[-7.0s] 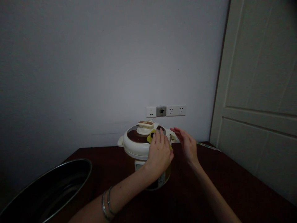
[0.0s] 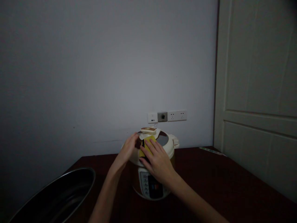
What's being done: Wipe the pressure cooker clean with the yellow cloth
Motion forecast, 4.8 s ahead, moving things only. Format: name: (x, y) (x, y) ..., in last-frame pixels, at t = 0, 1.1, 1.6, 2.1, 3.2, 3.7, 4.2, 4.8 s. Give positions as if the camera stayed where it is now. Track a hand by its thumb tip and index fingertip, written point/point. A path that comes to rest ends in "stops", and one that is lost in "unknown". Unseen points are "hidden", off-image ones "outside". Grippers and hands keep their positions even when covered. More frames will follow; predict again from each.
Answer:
yellow and black cloth: (148, 146) (145, 151) (149, 152) (130, 135) (165, 131) (184, 142) (174, 135) (174, 139)
right hand: (141, 160)/(140, 149) (143, 163)/(138, 153) (150, 163)/(141, 155) (124, 144)/(126, 142) (165, 130)/(162, 131) (185, 142)/(181, 136) (172, 131)/(169, 132) (175, 136)/(172, 132)

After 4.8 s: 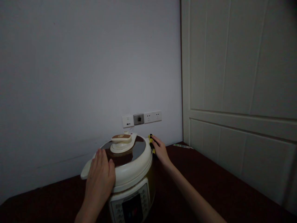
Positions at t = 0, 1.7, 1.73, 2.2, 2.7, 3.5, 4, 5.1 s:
yellow and black cloth: (152, 143) (155, 145) (155, 145) (152, 135) (146, 137) (133, 142) (132, 143) (132, 161)
left hand: (111, 161)/(105, 150) (110, 161)/(104, 151) (110, 161)/(104, 151) (110, 162)/(105, 152) (111, 162)/(106, 152) (111, 162)/(108, 151) (111, 161)/(106, 151) (124, 170)/(129, 160)

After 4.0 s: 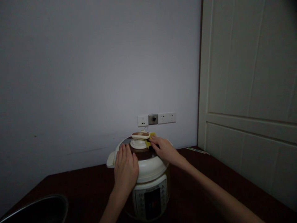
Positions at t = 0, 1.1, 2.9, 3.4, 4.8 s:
yellow and black cloth: (150, 141) (154, 156) (133, 133) (137, 132) (134, 149)
left hand: (132, 154)/(127, 146) (147, 163)/(151, 155) (131, 128)/(136, 134) (140, 132)/(141, 132) (138, 160)/(141, 148)
right hand: (151, 143)/(145, 140) (175, 141)/(171, 134) (166, 146)/(164, 140) stops

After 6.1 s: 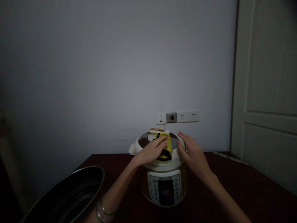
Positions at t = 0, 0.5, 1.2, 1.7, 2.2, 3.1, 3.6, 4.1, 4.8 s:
yellow and black cloth: (165, 146) (177, 146) (147, 129) (156, 130) (149, 126) (166, 127) (166, 127) (164, 133) (160, 147)
left hand: (166, 141)/(171, 138) (140, 142)/(142, 137) stops
right hand: (176, 143)/(174, 135) (174, 153)/(171, 146) (147, 134)/(144, 129) (158, 134)/(152, 129) (149, 127)/(148, 124) (164, 126)/(165, 131) (167, 130)/(165, 130) unknown

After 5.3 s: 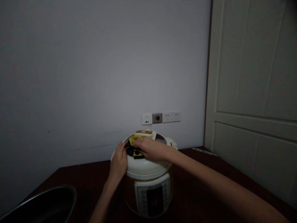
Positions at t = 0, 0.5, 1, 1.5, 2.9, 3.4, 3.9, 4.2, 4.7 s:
yellow and black cloth: (135, 146) (158, 127) (141, 128) hidden (170, 136) (176, 147) (179, 169) (187, 158) (150, 161)
left hand: (124, 149)/(127, 142) (125, 148)/(127, 143) (125, 149)/(127, 143) (125, 149)/(128, 143) (125, 147)/(127, 142) (125, 147)/(127, 143) (125, 147)/(128, 142) (125, 147)/(128, 142) (108, 146)/(111, 140)
right hand: (137, 149)/(130, 150) (161, 123)/(157, 124) (140, 130)/(142, 132) unknown

